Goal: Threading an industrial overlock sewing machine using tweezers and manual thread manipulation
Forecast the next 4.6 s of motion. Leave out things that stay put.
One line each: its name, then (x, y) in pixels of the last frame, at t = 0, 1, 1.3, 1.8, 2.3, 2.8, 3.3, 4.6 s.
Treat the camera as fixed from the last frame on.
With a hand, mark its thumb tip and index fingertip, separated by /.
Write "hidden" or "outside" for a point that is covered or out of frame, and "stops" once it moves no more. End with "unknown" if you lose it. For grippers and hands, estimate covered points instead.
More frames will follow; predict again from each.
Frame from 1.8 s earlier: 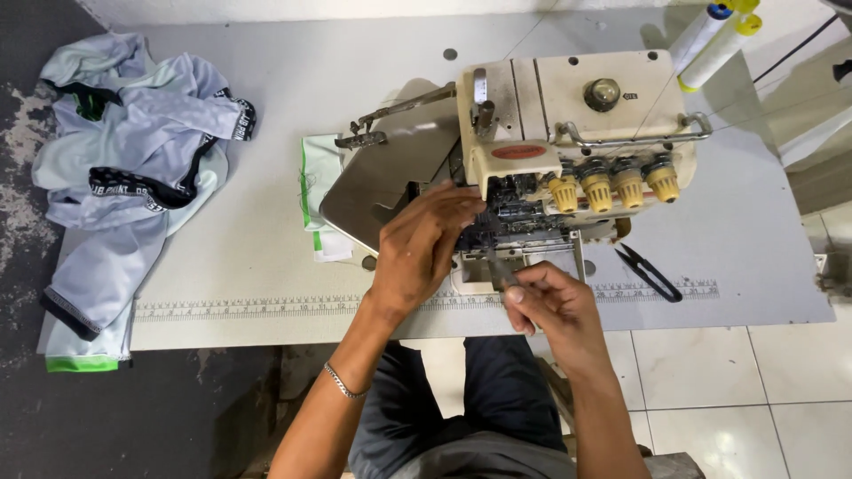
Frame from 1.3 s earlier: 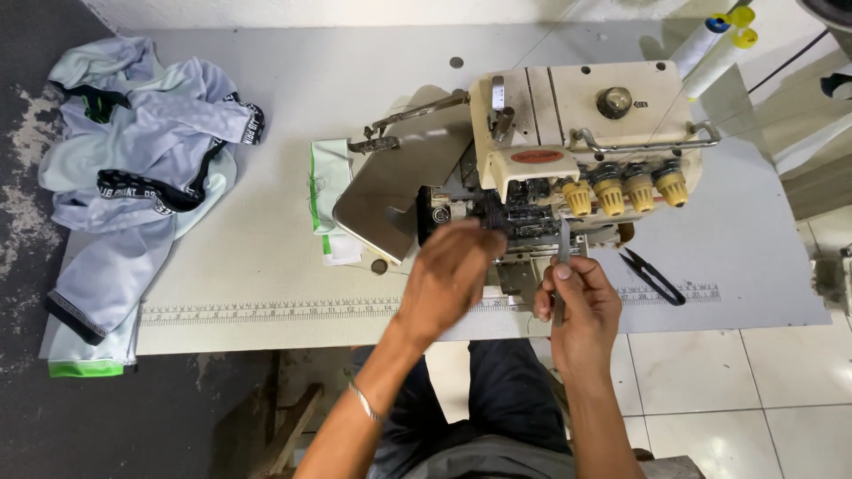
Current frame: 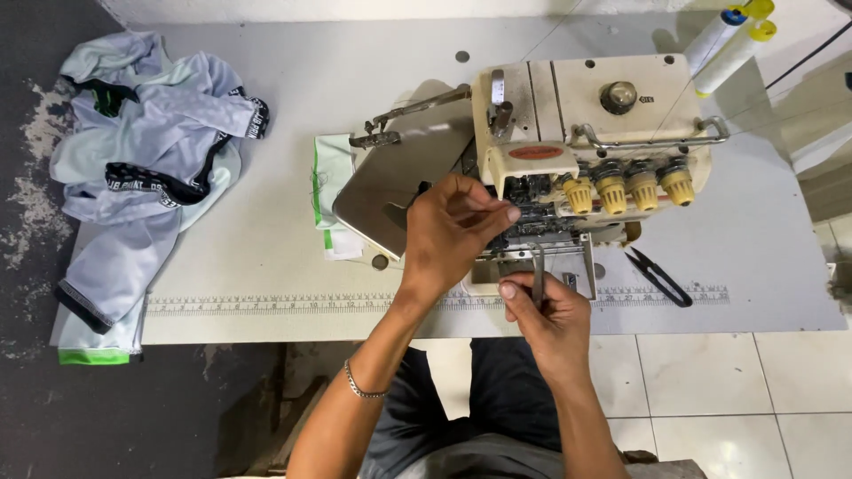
curved metal tweezers: (539, 277) (533, 232) (558, 249) (536, 263) (529, 254) (629, 275) (673, 227) (709, 255)
black thread snips: (660, 278) (660, 278) (660, 278) (660, 278) (660, 278) (660, 278) (660, 278) (556, 278)
left hand: (518, 214)/(490, 205) (467, 231)/(470, 231) (525, 299)/(539, 249) (492, 276)/(495, 267) (463, 266)/(453, 271) (489, 262)/(496, 256) (487, 235)/(486, 229) (494, 250)/(498, 250)
right hand: (504, 285)/(505, 279) (523, 239)/(527, 245) (536, 252)/(537, 258) (519, 270)/(518, 255) (525, 266)/(527, 251) (609, 276)/(606, 269) (680, 235)/(681, 221) (536, 263)/(537, 260)

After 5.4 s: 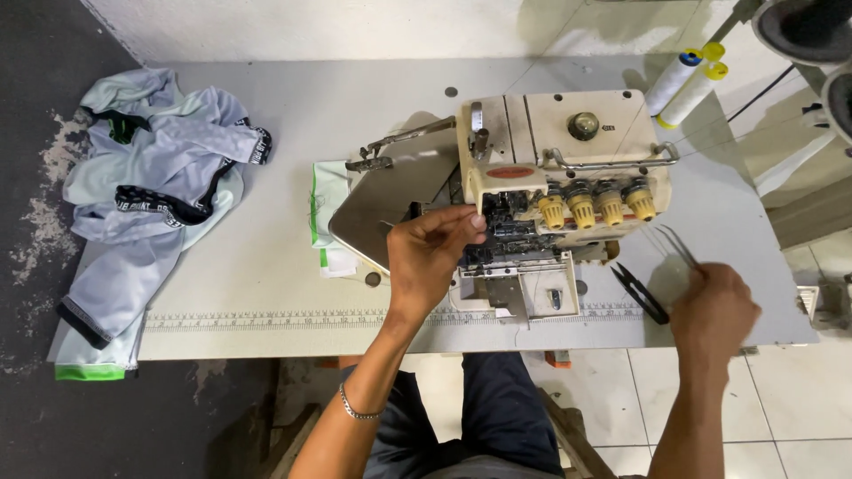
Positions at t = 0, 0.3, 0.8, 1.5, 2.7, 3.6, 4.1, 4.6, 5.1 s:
curved metal tweezers: (684, 253) (560, 291) (512, 260) (502, 257) (495, 266) (501, 243) (507, 239) (516, 242) (503, 244)
left hand: (481, 222)/(478, 209) (488, 231)/(490, 221) (489, 233)/(490, 224) (503, 230)/(468, 212) (490, 214)/(459, 209) (485, 204)/(464, 204) (484, 205)/(461, 202) (487, 202)/(464, 197) (484, 206)/(466, 192)
right hand: (704, 276)/(695, 274) (553, 307)/(555, 293) (514, 278)/(508, 275) (499, 266)/(494, 261) (499, 262)/(491, 258) (504, 261)/(501, 252) (509, 258)/(506, 249) (519, 260)/(516, 251) (505, 264)/(503, 253)

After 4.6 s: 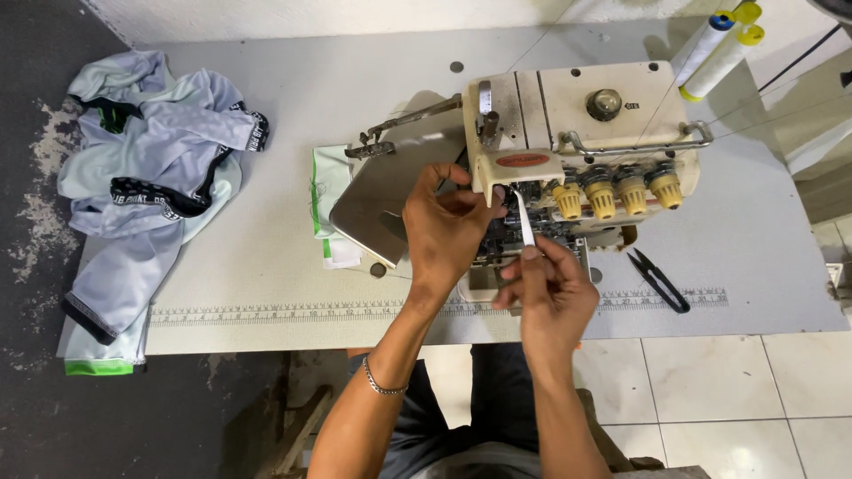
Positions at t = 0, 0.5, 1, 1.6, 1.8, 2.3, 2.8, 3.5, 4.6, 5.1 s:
curved metal tweezers: (527, 234) (514, 236) (519, 230) (524, 246) (522, 257) (521, 247) (511, 236) (514, 255) (527, 261) (572, 259)
left hand: (496, 191)/(471, 186) (493, 196)/(473, 181) (494, 194)/(472, 178) (488, 198)/(459, 175) (487, 197)/(462, 175) (492, 200)/(465, 172) (489, 199)/(466, 171) (489, 202)/(466, 176) (503, 263)/(504, 238) (483, 272)/(479, 277)
right hand: (530, 252)/(527, 241) (515, 256)/(514, 244) (523, 247)/(519, 240) (526, 267)/(522, 262) (525, 276)/(522, 270) (521, 266)/(521, 258) (506, 253)/(508, 242) (512, 276)/(511, 265) (513, 246)/(511, 249) (555, 246)/(550, 245)

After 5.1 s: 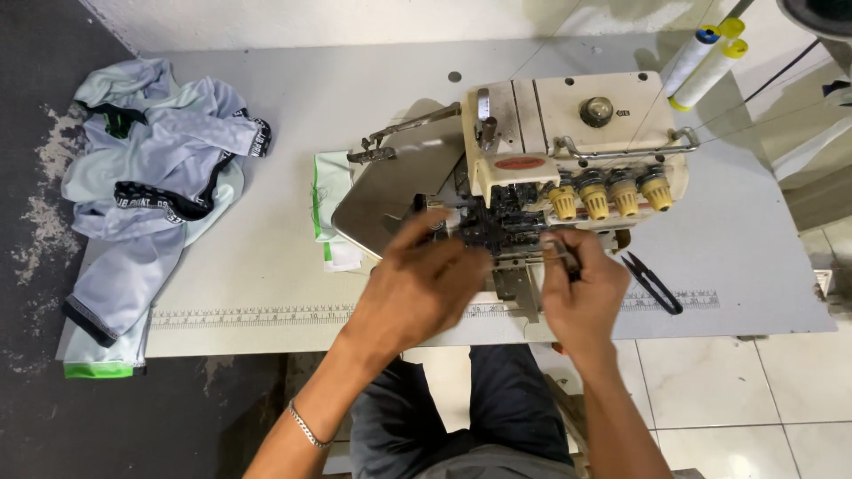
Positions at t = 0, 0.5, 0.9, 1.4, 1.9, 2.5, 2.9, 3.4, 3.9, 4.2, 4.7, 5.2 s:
curved metal tweezers: (567, 258) (593, 257) (538, 277) (541, 282) (526, 276) (519, 272) (505, 268) (497, 263) (492, 262) (493, 262) (496, 259) (505, 255)
left hand: (481, 268)/(478, 274) (431, 225)/(437, 222) (486, 245)/(493, 246) (488, 269)/(496, 260) (492, 257)/(500, 257) (492, 252)/(496, 245) (506, 241)/(471, 230) (502, 218)/(475, 214) (498, 214)/(473, 209) (495, 211)/(471, 207) (492, 198)/(471, 200) (486, 197)/(470, 196)
right hand: (550, 245)/(545, 244) (618, 270)/(581, 263) (539, 298)/(536, 281) (542, 303)/(542, 286) (525, 296)/(526, 283) (522, 289)/(518, 281) (505, 269)/(498, 271) (499, 251)/(493, 255) (498, 249)/(492, 252) (497, 248)/(492, 252) (500, 245)/(495, 248) (506, 257)/(512, 243)

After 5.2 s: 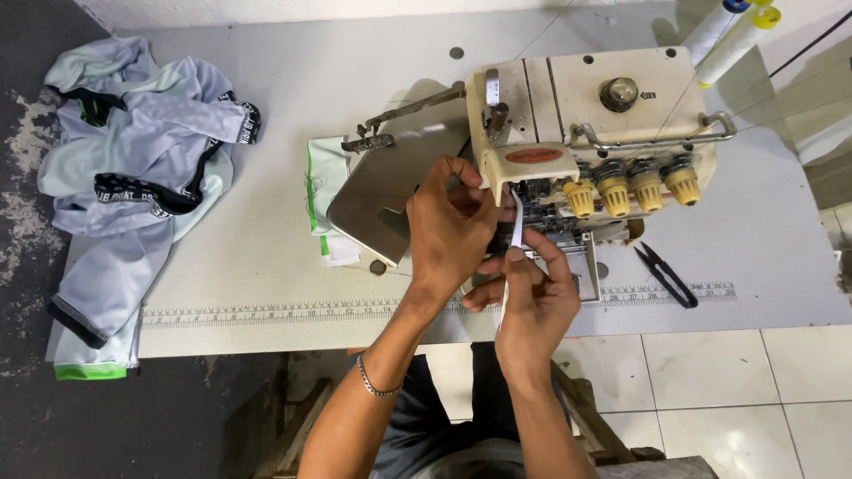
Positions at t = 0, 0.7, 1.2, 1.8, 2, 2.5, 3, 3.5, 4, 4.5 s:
curved metal tweezers: (514, 250) (512, 231) (511, 221) (515, 241) (534, 270) (591, 299) (599, 272) (601, 273) (561, 283) (571, 307)
left hand: (493, 189)/(476, 188) (496, 187)/(476, 187) (495, 189)/(474, 187) (480, 219)/(462, 190) (466, 217)/(465, 210) (526, 338)/(529, 333) (476, 287)/(474, 265) (524, 190)/(466, 150) (505, 196)/(468, 148) (459, 311)/(466, 286)
right hand: (514, 253)/(521, 237) (507, 246)/(515, 228) (504, 239)/(511, 219) (509, 261)/(515, 237) (525, 296)/(536, 273) (584, 325)/(588, 293) (548, 256)/(552, 258) (554, 255)/(554, 255) (519, 266)/(519, 266) (551, 297)/(538, 302)

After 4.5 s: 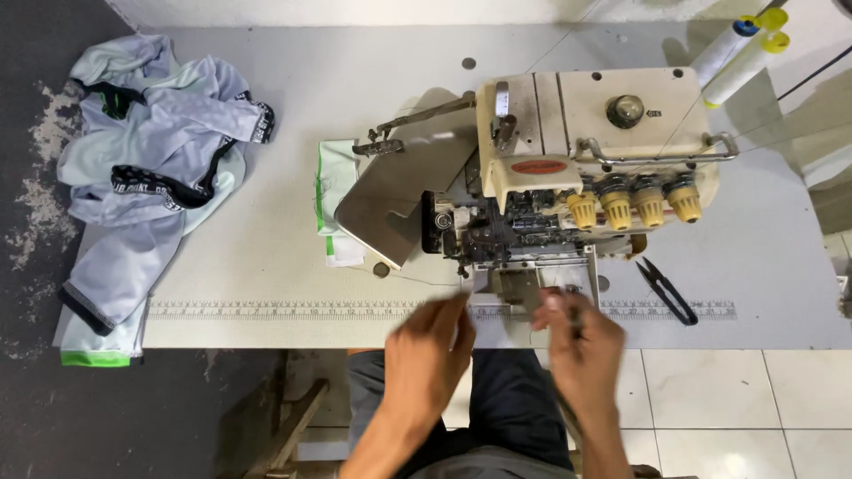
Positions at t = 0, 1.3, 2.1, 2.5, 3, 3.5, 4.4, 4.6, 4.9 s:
curved metal tweezers: (572, 314) (708, 239) (708, 233) (537, 352) (596, 340) (657, 327) (740, 185) (742, 203) (704, 253)
left hand: (461, 313)/(469, 289) (340, 264)/(368, 253) (419, 224)/(414, 216) (566, 379)/(573, 338) (513, 370)/(515, 357) outside (619, 371)/(633, 295) (527, 368)/(533, 329) (609, 304)/(791, 210)
right hand: (554, 303)/(540, 308) (708, 244)/(709, 230) (713, 243)/(715, 233) (537, 366)/(527, 362) (484, 354)/(460, 351) (629, 332)/(610, 318) (635, 203)/(639, 186) (638, 213)/(670, 199) (627, 241)/(663, 225)

